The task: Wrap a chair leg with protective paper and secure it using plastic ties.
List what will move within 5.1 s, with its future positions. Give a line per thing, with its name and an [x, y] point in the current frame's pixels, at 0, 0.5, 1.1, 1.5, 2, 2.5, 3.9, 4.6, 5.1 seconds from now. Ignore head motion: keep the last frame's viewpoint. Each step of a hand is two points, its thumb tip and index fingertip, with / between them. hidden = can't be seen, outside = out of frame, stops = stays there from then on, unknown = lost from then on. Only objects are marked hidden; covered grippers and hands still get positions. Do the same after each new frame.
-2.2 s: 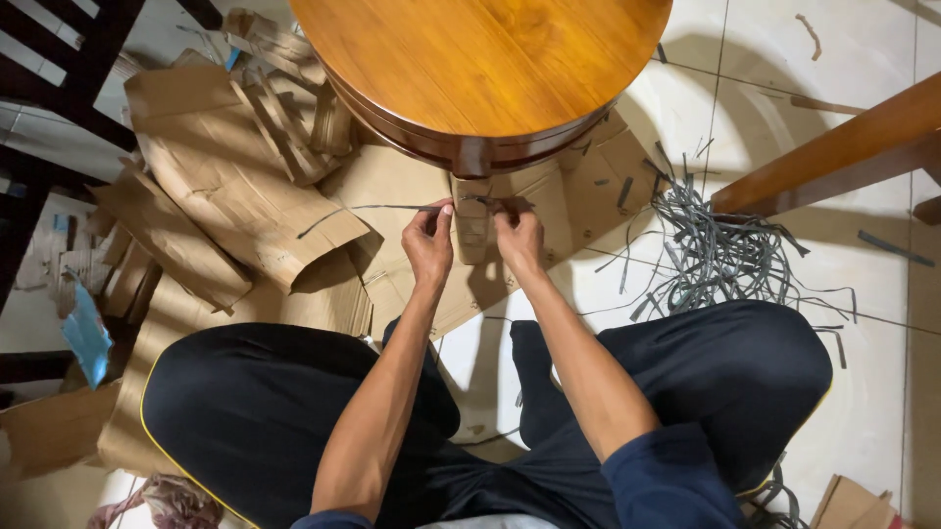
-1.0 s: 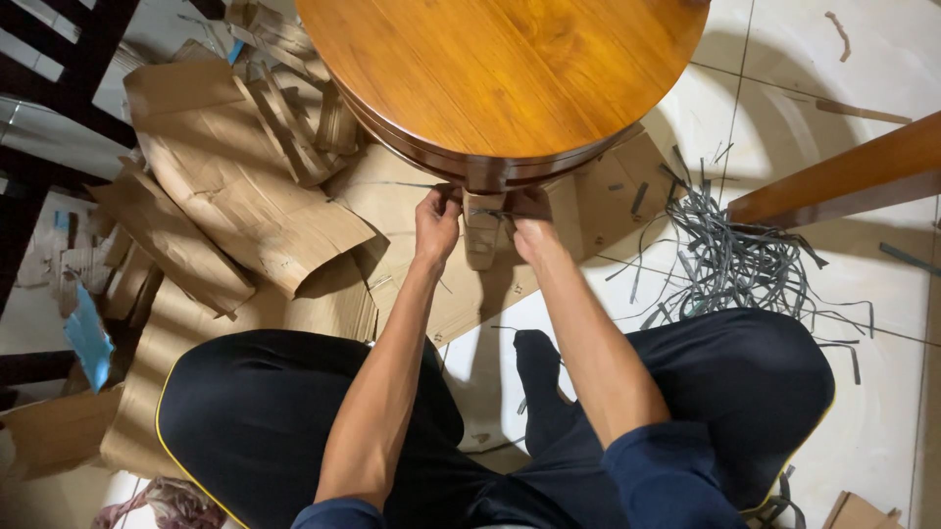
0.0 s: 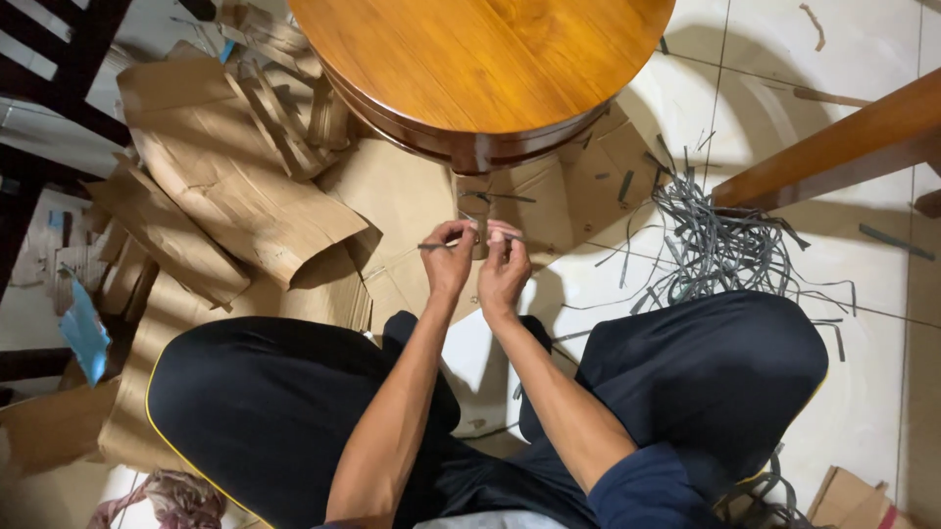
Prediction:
right hand: [496, 232]/[489, 232] [485, 248]/[477, 245] [486, 225]/[486, 223] [491, 231]/[491, 227] [494, 220]/[489, 211] [493, 219]/[490, 207] [485, 214]/[480, 214] [493, 213]/[493, 211] [520, 209]/[527, 213]

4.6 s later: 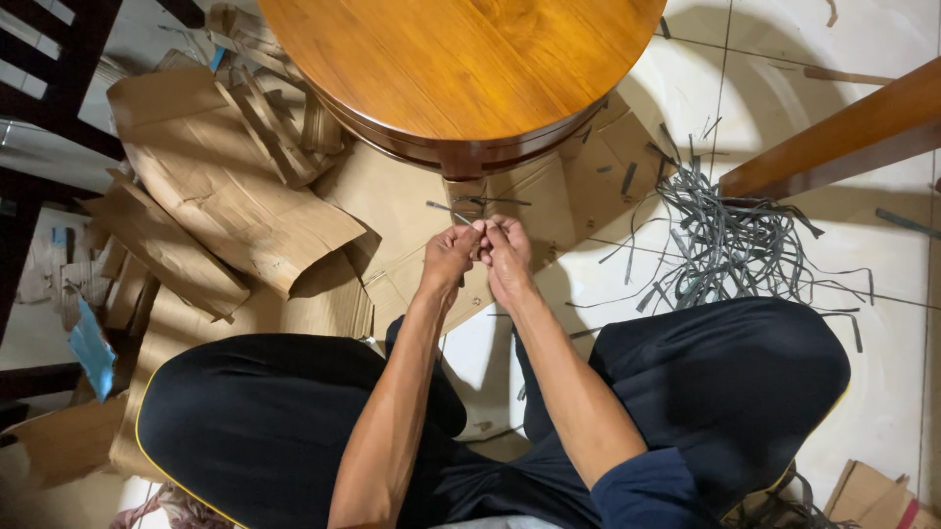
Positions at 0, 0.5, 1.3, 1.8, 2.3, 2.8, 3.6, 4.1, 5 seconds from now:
left hand: [481, 223]/[480, 235] [474, 226]/[469, 235] [467, 232]/[467, 229] [464, 226]/[463, 224] [473, 224]/[463, 229] [455, 223]/[441, 214] [476, 220]/[475, 220] [476, 220]/[475, 214] [480, 224]/[478, 221]
right hand: [488, 219]/[488, 217] [515, 215]/[522, 218] [531, 190]/[540, 175] [483, 220]/[490, 215] [491, 217]/[492, 217] [499, 215]/[494, 234] [494, 212]/[493, 221] [490, 233]/[487, 228] [487, 223]/[491, 217]

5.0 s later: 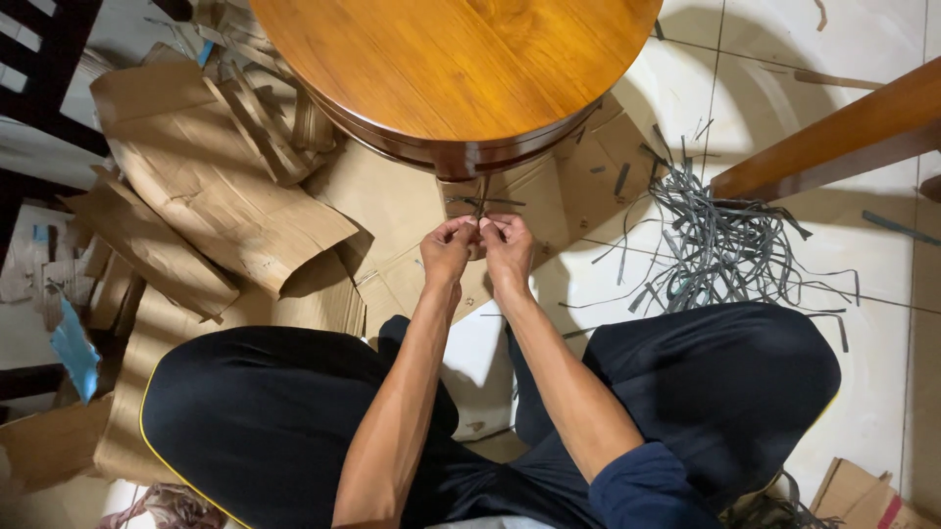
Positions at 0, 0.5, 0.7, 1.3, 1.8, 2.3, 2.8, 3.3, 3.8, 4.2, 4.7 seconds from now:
left hand: [475, 222]/[473, 220] [474, 225]/[475, 221] [475, 226]/[473, 223] [467, 224]/[464, 220] [473, 226]/[469, 227] [476, 222]/[471, 223] [475, 219]/[469, 220] [469, 220]/[466, 218] [459, 224]/[460, 223] [462, 229]/[450, 217] [502, 282]/[498, 270]
right hand: [483, 222]/[486, 215] [475, 218]/[477, 216] [480, 216]/[482, 214] [477, 221]/[485, 211] [481, 218]/[480, 217] [486, 211]/[494, 221] [489, 208]/[491, 214] [488, 213]/[490, 206] [506, 205]/[506, 196] [506, 237]/[515, 233] [576, 288]/[588, 276]

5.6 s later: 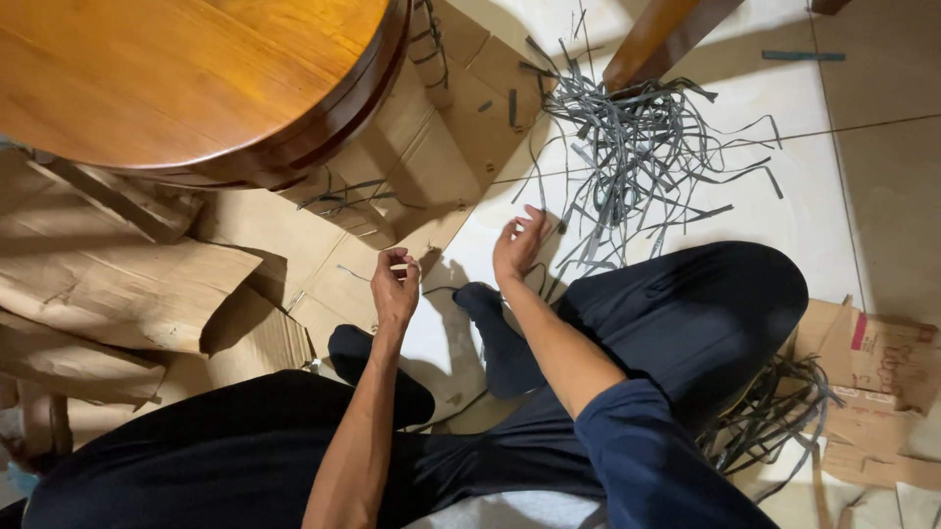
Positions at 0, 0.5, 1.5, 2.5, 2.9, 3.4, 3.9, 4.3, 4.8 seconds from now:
gray plastic tie: hidden [607, 205] [458, 206] [377, 218] [369, 221] [361, 225] [350, 228] stops
left hand: [413, 264]/[405, 253] [417, 268]/[410, 256] [394, 239]/[404, 236] [340, 233]/[305, 203] [350, 233]/[317, 203] [336, 234]/[313, 203] [315, 217]/[314, 212] [324, 232]/[327, 232] [330, 254]/[334, 255]
right hand: [514, 226]/[528, 210] [580, 208]/[595, 199] [413, 275]/[401, 264] [401, 212]/[401, 215] [390, 231]/[388, 220] [392, 234]/[388, 212] [375, 236]/[364, 201] [391, 215]/[380, 215] [380, 230]/[375, 235]

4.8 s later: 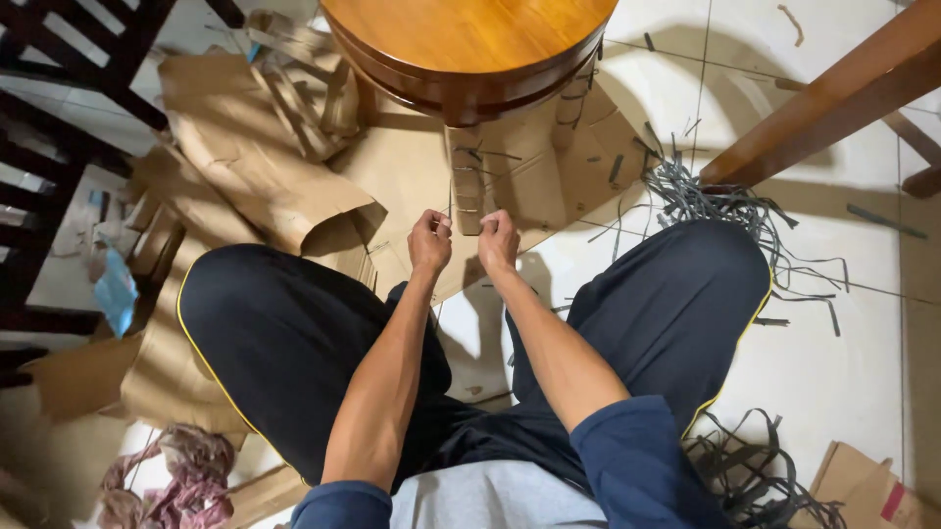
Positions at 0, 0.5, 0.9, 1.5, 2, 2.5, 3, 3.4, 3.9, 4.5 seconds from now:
left hand: [444, 220]/[446, 223] [451, 227]/[455, 231] [461, 232]/[462, 241] [459, 228]/[462, 235] [461, 232]/[463, 239] [460, 232]/[464, 230] [454, 222]/[459, 222] [454, 212]/[461, 213] [450, 212]/[443, 214] [443, 195]/[447, 193]
right hand: [489, 220]/[483, 222] [471, 237]/[466, 244] [453, 251]/[457, 241] [456, 239]/[456, 235] [461, 218]/[458, 212] [463, 219]/[461, 215] [475, 214]/[466, 207] [479, 208]/[474, 206] [486, 209]/[485, 209] [503, 206]/[505, 207]

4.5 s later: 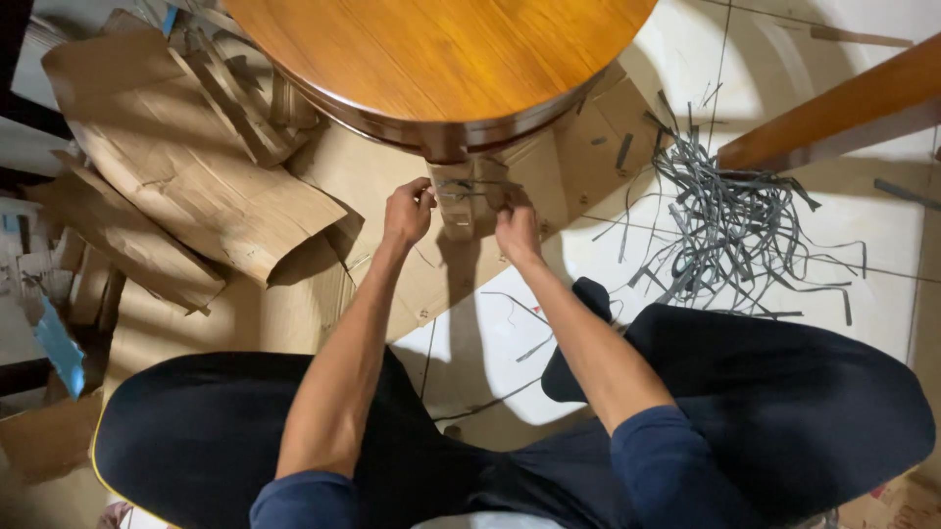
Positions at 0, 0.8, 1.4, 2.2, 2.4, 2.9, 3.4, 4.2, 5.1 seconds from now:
left hand: [432, 191]/[436, 187] [429, 199]/[435, 203] [459, 218]/[460, 219] [467, 217]/[463, 215] [472, 220]/[466, 216] [463, 211]/[464, 225] [464, 214]/[462, 229] [464, 216]/[461, 227] [453, 208]/[451, 210]
right hand: [503, 206]/[504, 205] [492, 214]/[490, 218] [465, 230]/[463, 230] [477, 223]/[475, 217] [472, 219]/[473, 213] [477, 214]/[472, 219] [470, 214]/[471, 218] [486, 210]/[476, 213] [496, 181]/[486, 184]

